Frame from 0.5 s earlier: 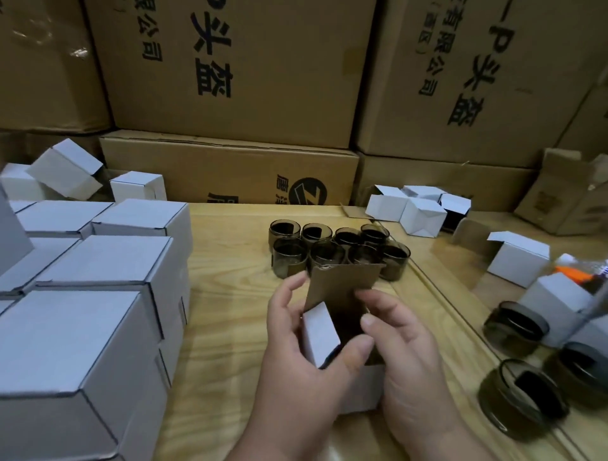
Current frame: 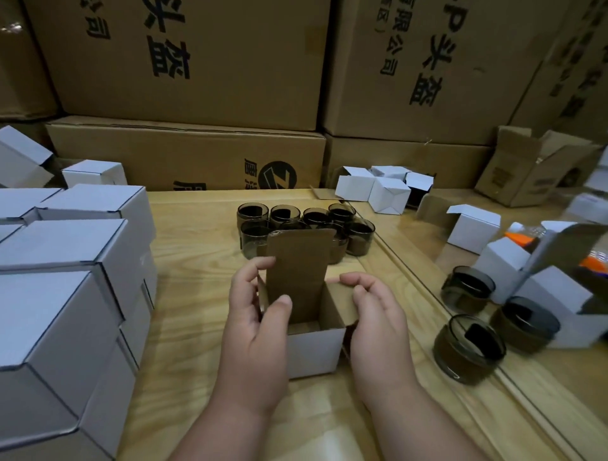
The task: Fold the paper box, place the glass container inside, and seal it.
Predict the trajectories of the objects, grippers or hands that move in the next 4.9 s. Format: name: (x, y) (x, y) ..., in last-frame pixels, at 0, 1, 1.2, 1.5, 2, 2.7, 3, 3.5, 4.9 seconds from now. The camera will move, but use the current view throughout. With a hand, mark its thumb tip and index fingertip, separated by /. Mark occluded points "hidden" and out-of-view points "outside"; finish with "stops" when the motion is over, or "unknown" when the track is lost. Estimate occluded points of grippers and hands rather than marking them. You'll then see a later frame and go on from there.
small white paper box: (304, 328) (294, 312) (292, 312) (307, 310) (299, 313) (307, 323) stops
smoky glass cup: (468, 349) (376, 303) (358, 302) (402, 252) (320, 275) (317, 306) (317, 311) hidden hidden
left hand: (284, 301)/(282, 262) (289, 288)/(263, 258) (285, 291)/(265, 259) (303, 298)/(277, 253) (321, 302)/(304, 260) (300, 298)/(291, 260) (297, 298)/(288, 260) (291, 305)/(278, 253) (284, 295)/(288, 277)
right hand: (354, 287)/(336, 278) (353, 302)/(364, 283) (345, 310)/(352, 295) (406, 262)/(403, 265) (319, 294)/(322, 289) (307, 308)/(317, 324) (342, 289)/(336, 263) (325, 306)/(325, 262) (329, 314)/(317, 289)

